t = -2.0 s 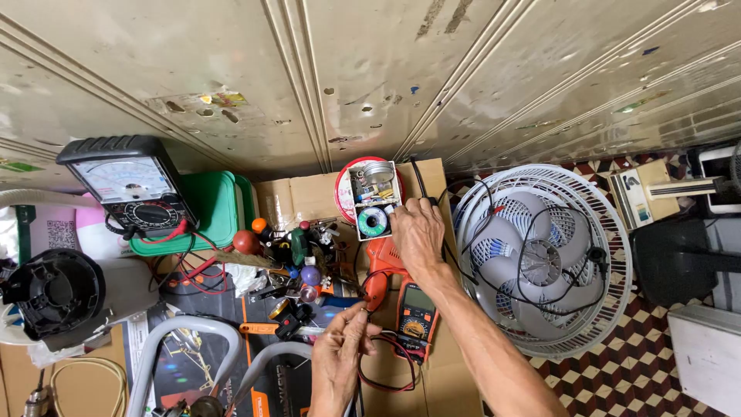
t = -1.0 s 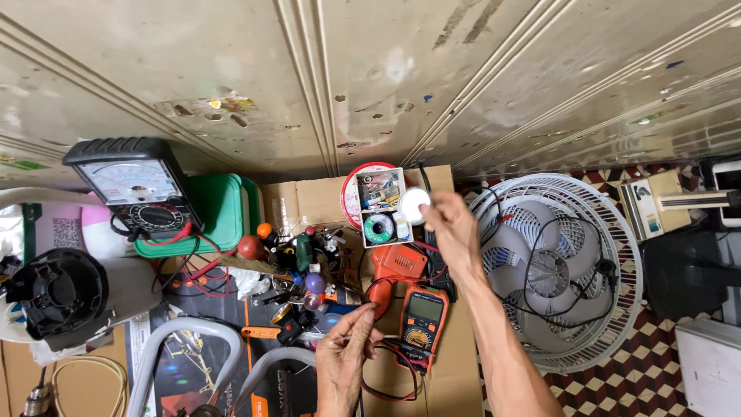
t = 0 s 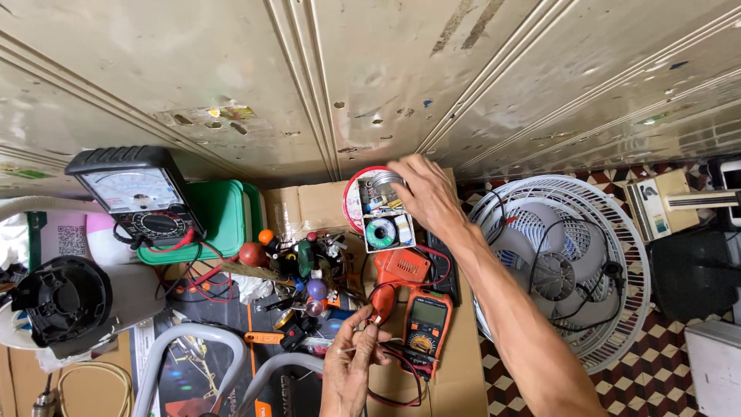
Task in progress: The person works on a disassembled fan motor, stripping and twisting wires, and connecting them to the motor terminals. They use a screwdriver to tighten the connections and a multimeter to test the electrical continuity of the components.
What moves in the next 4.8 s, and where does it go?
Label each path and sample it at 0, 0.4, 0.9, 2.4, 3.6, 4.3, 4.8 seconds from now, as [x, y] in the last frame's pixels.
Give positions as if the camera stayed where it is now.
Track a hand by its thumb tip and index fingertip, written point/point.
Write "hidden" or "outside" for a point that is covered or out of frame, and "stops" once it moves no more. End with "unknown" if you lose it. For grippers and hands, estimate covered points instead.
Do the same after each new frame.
small white thermal fuse with wire leads: [377, 320] [380, 315] [377, 315] [368, 317] outside outside outside
thin cream insulating sleeve: [350, 350] [350, 345] [346, 346] [337, 349] outside outside outside
left hand: [372, 329]/[371, 310] [374, 325]/[379, 311] [371, 324]/[374, 310] [361, 326]/[369, 315] outside outside outside
right hand: [394, 188]/[391, 164] [390, 204]/[381, 203] [387, 205]/[391, 209] [389, 198]/[385, 196] outside outside outside

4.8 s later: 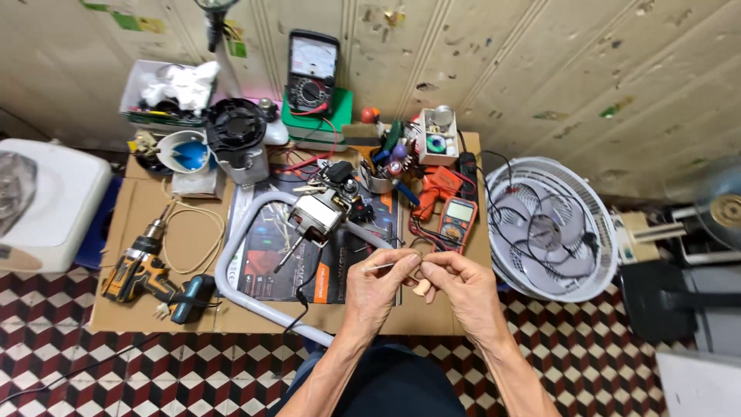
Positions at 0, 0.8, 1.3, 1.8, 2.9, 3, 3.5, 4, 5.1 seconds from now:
small white thermal fuse with wire leads: [419, 256] [398, 259] [400, 253] [411, 254] [414, 251] [415, 251] [404, 261] [402, 275] [415, 271]
thin cream insulating sleeve: [380, 266] [362, 274] [366, 265] [375, 266] [378, 263] [379, 263] [374, 275] hidden hidden
left hand: [414, 261]/[418, 256] [391, 263]/[393, 258] [396, 256]/[397, 252] [405, 258]/[408, 254] [409, 253]/[411, 251] [409, 255]/[411, 250] [399, 264]/[402, 261] [352, 280]/[352, 272] [409, 280]/[411, 273]
right hand: [428, 267]/[419, 264] [405, 265]/[395, 263] [409, 259]/[399, 256] [418, 259]/[410, 260] [421, 257]/[412, 257] [421, 256]/[412, 256] [411, 266]/[403, 266] [408, 280]/[402, 279] [421, 278]/[407, 280]

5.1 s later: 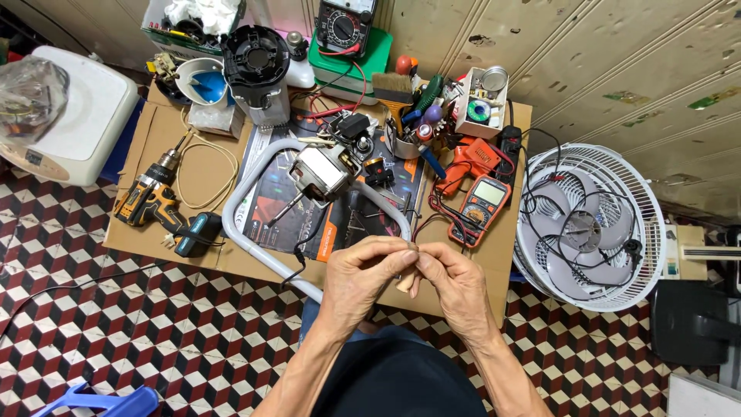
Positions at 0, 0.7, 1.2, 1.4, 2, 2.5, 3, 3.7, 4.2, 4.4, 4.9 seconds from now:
small white thermal fuse with wire leads: [416, 249] [404, 246] [397, 242] [397, 238] [377, 229] [376, 226] [372, 223] [369, 221] [349, 219] [345, 214] [342, 187]
left hand: [406, 258]/[411, 251] [392, 254]/[399, 246] [385, 250]/[396, 244] [386, 246]/[396, 242] [364, 235]/[369, 227] [365, 233]/[368, 226] [360, 230]/[364, 219] [357, 227]/[364, 221] [335, 220]/[349, 212] [330, 213]/[347, 206] [326, 184]/[340, 184]
right hand: [421, 259]/[406, 257] [411, 261]/[399, 251] [403, 256]/[394, 248] [403, 251]/[393, 245] [385, 242]/[380, 234] [382, 238]/[377, 232] [381, 233]/[374, 226] [378, 230]/[370, 223] [359, 230]/[355, 220] [356, 224]/[353, 215] [351, 197]/[350, 190]

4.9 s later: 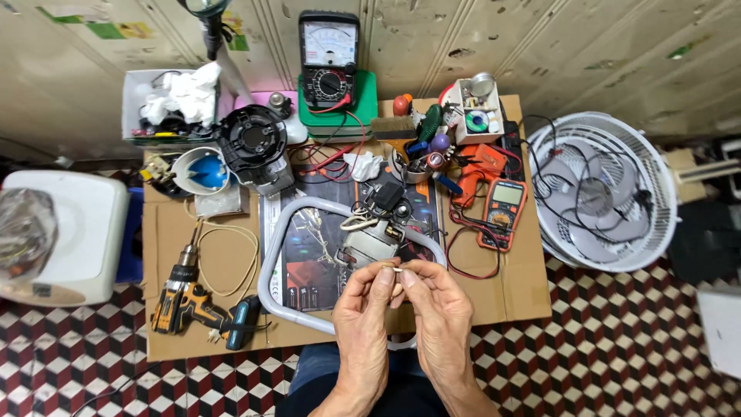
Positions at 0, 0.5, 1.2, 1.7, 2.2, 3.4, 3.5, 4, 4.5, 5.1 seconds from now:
fan motor with grey tubular stand: [373, 243] [373, 243] [373, 241] [366, 251] [311, 241] [230, 256] [231, 257] [231, 257] [226, 256] [226, 252]
small white thermal fuse with wire leads: [397, 270] [385, 278] [445, 247] [459, 247] [513, 292] [503, 273] [485, 269] [186, 234] stops
left hand: [385, 275]/[393, 267] [370, 280]/[382, 276] [390, 271]/[331, 219] [387, 270]/[342, 225] [332, 260]/[303, 228] [213, 279]/[219, 249] [210, 278]/[219, 248] [210, 277]/[222, 247] [208, 274]/[220, 242] [209, 272]/[222, 239]
right hand: [410, 278]/[404, 268] [394, 286]/[391, 275] [456, 255]/[451, 249] [471, 255]/[466, 250] [521, 303]/[519, 291] [509, 289]/[504, 287] [489, 287]/[484, 276] [200, 238]/[201, 227] [200, 237]/[201, 226] [196, 235]/[195, 226]

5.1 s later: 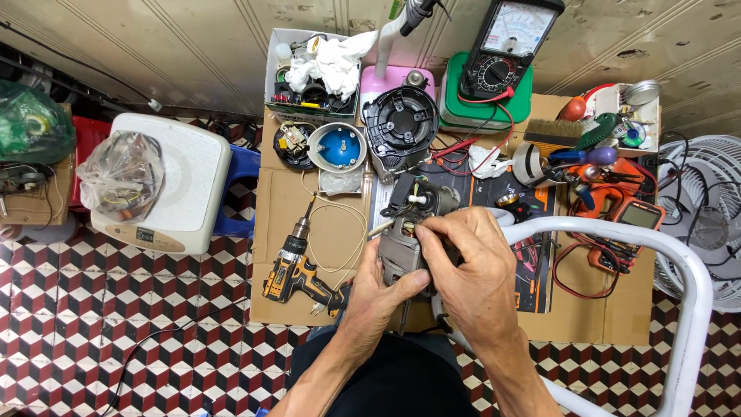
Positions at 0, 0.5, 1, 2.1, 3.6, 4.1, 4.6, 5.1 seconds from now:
fan motor with grey tubular stand: [408, 247] [412, 246] [465, 257] [459, 259] [455, 257] [457, 259] [462, 259] [465, 255]
small white thermal fuse with wire leads: [411, 226] [415, 226] [477, 227] [482, 233] [475, 232] [479, 233] [484, 235] [486, 231]
left hand: [424, 274]/[405, 232] [421, 273]/[411, 232] [436, 249]/[434, 220] [419, 232]/[436, 233] [416, 232]/[436, 238] [416, 235]/[436, 238] [421, 239]/[438, 236] [427, 234]/[444, 233]
right hand: [422, 234]/[426, 224] [428, 235]/[429, 223] [490, 232]/[494, 225] [494, 240]/[499, 234] [480, 235]/[485, 229] [485, 236]/[490, 231] [494, 237]/[502, 232] [495, 234]/[503, 229]

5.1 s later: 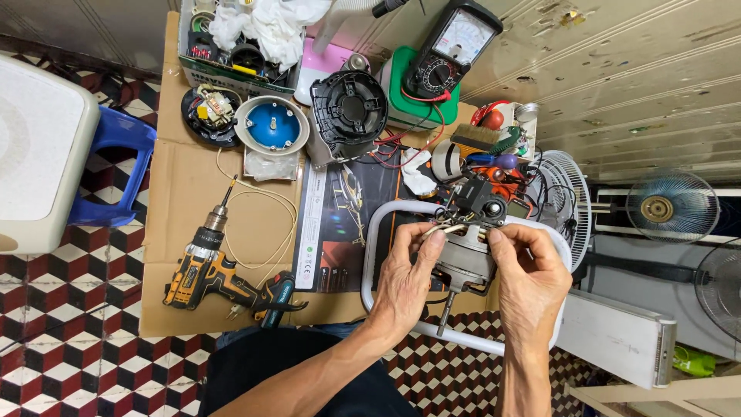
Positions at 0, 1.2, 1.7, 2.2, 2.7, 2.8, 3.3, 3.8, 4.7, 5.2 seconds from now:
fan motor with grey tubular stand: [465, 254] [484, 250] [494, 251] [494, 252] [488, 253] [485, 252] [481, 248] [485, 244] [432, 248] [421, 243]
small white thermal fuse with wire leads: [484, 233] [504, 237] [514, 248] [515, 253] [506, 252] [502, 250] [498, 245] [502, 238] [519, 287] hidden
left hand: [439, 236]/[436, 232] [461, 236]/[453, 238] [471, 238]/[462, 236] [470, 238]/[462, 236] [461, 244]/[457, 239] [457, 242]/[454, 239] [446, 243]/[447, 240] [472, 254]/[445, 220] [415, 251]/[408, 250] [413, 249]/[400, 238]
right hand: [493, 236]/[498, 231] [514, 241]/[517, 240] [523, 247]/[528, 246] [521, 253]/[527, 249] [513, 252]/[520, 249] [509, 251]/[516, 246] [504, 247]/[514, 244] [509, 241]/[516, 238] [531, 294]/[516, 287] [433, 253]/[429, 249]

